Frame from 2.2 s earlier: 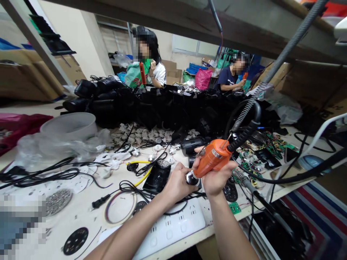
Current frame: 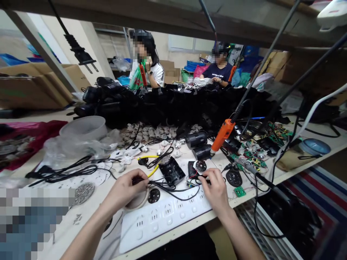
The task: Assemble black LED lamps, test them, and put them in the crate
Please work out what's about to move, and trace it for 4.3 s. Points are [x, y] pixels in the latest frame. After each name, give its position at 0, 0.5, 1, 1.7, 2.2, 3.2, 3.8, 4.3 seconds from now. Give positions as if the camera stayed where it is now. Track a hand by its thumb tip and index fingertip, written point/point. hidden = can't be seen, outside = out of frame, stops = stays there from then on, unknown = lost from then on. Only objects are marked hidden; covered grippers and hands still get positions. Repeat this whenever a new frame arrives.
black lamp housing: [172, 172] [174, 172] [174, 171] [180, 175] [176, 173] [162, 198] [161, 202] [161, 201]
silver motor and LED assembly with wires: [200, 168] [200, 166] [202, 165] [185, 161] [184, 161] [168, 183] [166, 189] [166, 189]
black power cord with plug: [138, 180] [107, 206] stops
left hand: [149, 180]/[146, 181] [176, 185]/[170, 157] [166, 185]/[171, 158] [177, 190]/[178, 154] [180, 187]/[174, 150] [158, 200]/[160, 172] [157, 204]/[161, 175] [158, 204]/[161, 175]
right hand: [203, 176]/[203, 177] [203, 174]/[201, 175] [207, 171]/[205, 173] [191, 164]/[192, 167] [189, 163]/[193, 165] [175, 183]/[181, 182] [176, 187]/[177, 188] [175, 186]/[177, 188]

